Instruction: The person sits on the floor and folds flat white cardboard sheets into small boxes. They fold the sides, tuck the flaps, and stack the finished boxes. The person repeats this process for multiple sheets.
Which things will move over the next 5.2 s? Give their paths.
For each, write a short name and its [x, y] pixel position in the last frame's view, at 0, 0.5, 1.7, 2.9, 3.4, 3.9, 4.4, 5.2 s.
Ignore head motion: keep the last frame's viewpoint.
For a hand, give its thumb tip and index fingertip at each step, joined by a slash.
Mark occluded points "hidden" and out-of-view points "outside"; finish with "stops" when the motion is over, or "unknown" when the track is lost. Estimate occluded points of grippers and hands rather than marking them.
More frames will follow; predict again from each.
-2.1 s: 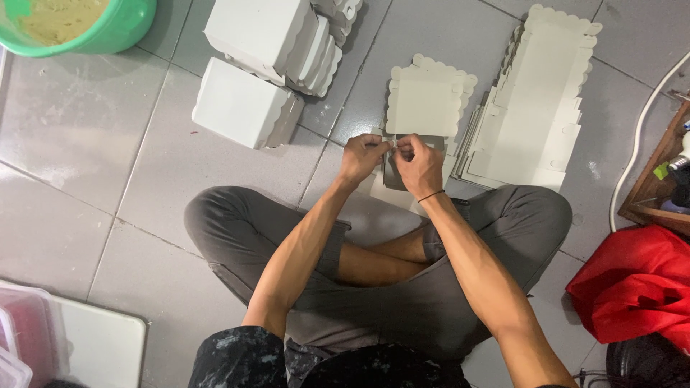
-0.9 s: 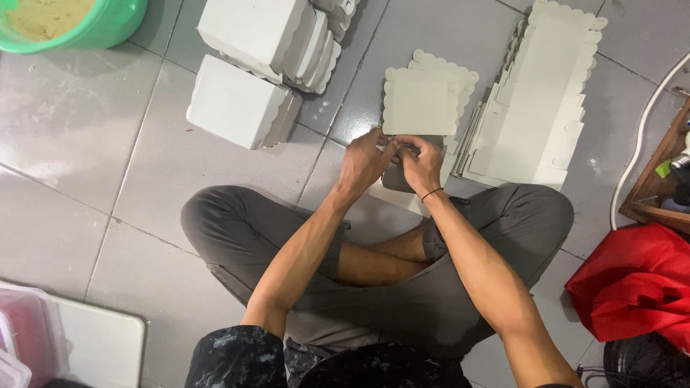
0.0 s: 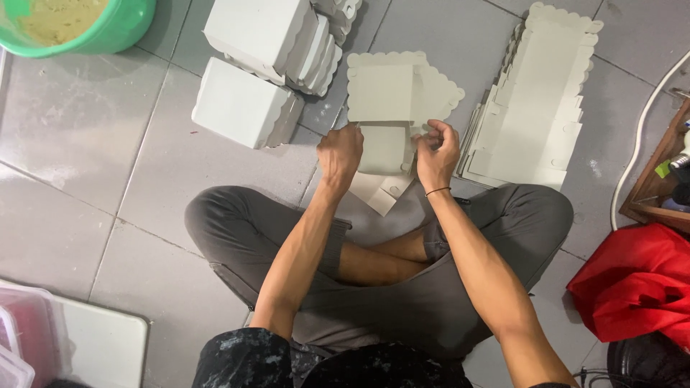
white cardboard box with scalloped lid: [382, 116] [374, 117] [375, 117] [378, 129] [389, 139] [396, 159] [396, 158] [409, 178]
left hand: [354, 132]/[352, 144] [380, 122]/[370, 122] [396, 137]/[396, 140] [390, 153]/[388, 148] [372, 122]/[332, 94] [378, 133]/[385, 110] [377, 133]/[378, 104] [399, 145]/[403, 133]
right hand: [419, 138]/[431, 124] [407, 138]/[408, 135] [404, 137]/[407, 140] [393, 149]/[404, 155] [417, 150]/[417, 144] [428, 129]/[435, 109] [429, 131]/[439, 114] [401, 142]/[407, 130]

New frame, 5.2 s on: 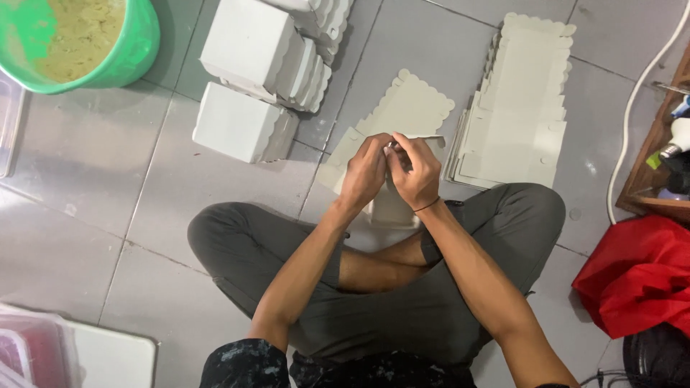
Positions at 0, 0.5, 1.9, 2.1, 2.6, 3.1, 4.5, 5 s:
white cardboard box with scalloped lid: [399, 181] [400, 182] [398, 184] [399, 184] [396, 183] [397, 183] [397, 184] [386, 172]
left hand: [387, 150]/[390, 139] [383, 150]/[374, 126] [382, 146]/[372, 124] [383, 146]/[372, 123] [382, 147]/[372, 124] [387, 150]/[384, 141] [391, 152]/[388, 136] [354, 139]/[360, 125]
right hand: [389, 147]/[393, 136] [394, 144]/[396, 135] [397, 145]/[392, 139] [395, 145]/[392, 138] [393, 145]/[390, 139] [391, 148]/[395, 142] [392, 149]/[396, 141] [400, 154]/[397, 150]

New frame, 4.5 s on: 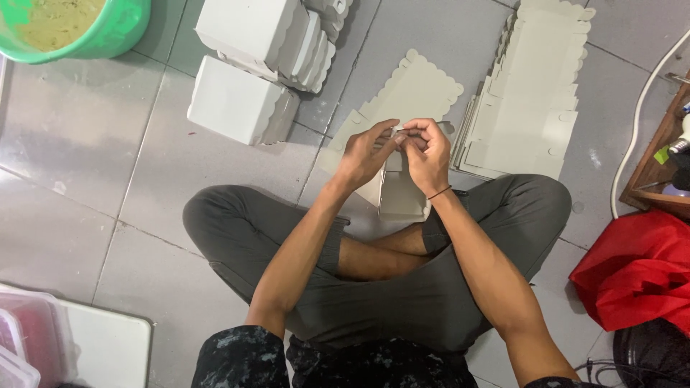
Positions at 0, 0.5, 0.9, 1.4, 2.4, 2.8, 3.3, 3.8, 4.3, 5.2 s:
white cardboard box with scalloped lid: [402, 172] [392, 159] [389, 153] [385, 160] [390, 164] [387, 165] [383, 167] [386, 168] [408, 150] [393, 145]
left hand: [398, 138]/[396, 122] [360, 123]/[367, 109] [354, 116]/[356, 98] [395, 132]/[388, 128] [403, 141]/[401, 134] [398, 135]/[400, 131] [395, 130]/[395, 128] [394, 135]/[392, 133] [392, 136]/[390, 125] [361, 127]/[370, 115]
right hand: [399, 135]/[404, 127] [409, 141]/[406, 137] [417, 125]/[424, 118] [408, 129]/[408, 124] [408, 129]/[409, 129] [411, 128]/[408, 127] [400, 132]/[404, 128] [399, 135]/[401, 127] [438, 116]/[445, 97] [427, 125]/[429, 113]

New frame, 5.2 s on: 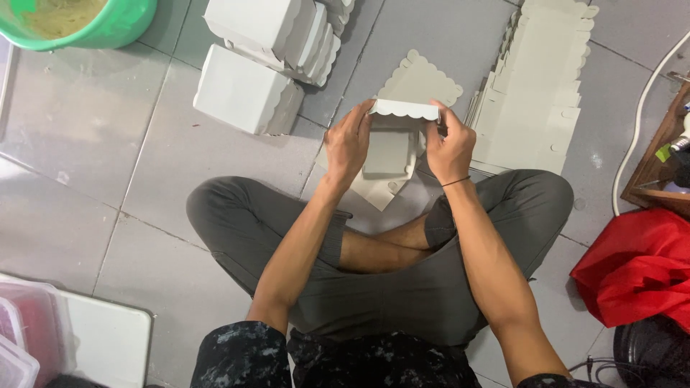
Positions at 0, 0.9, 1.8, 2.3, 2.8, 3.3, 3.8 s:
white cardboard box with scalloped lid: [397, 136] [394, 143] [396, 122] [395, 122] [396, 119] [401, 117] [402, 114]
left hand: [365, 117]/[374, 105] [370, 142]/[353, 142] [377, 129]/[364, 132] [379, 134]/[367, 134] [376, 129]/[364, 130] [382, 132]/[373, 118] [381, 122]/[369, 93]
right hand: [431, 116]/[433, 104] [417, 144]/[433, 141] [409, 135]/[417, 141] [411, 138]/[423, 135] [405, 134]/[418, 129] [408, 132]/[418, 127] [421, 122]/[432, 92]

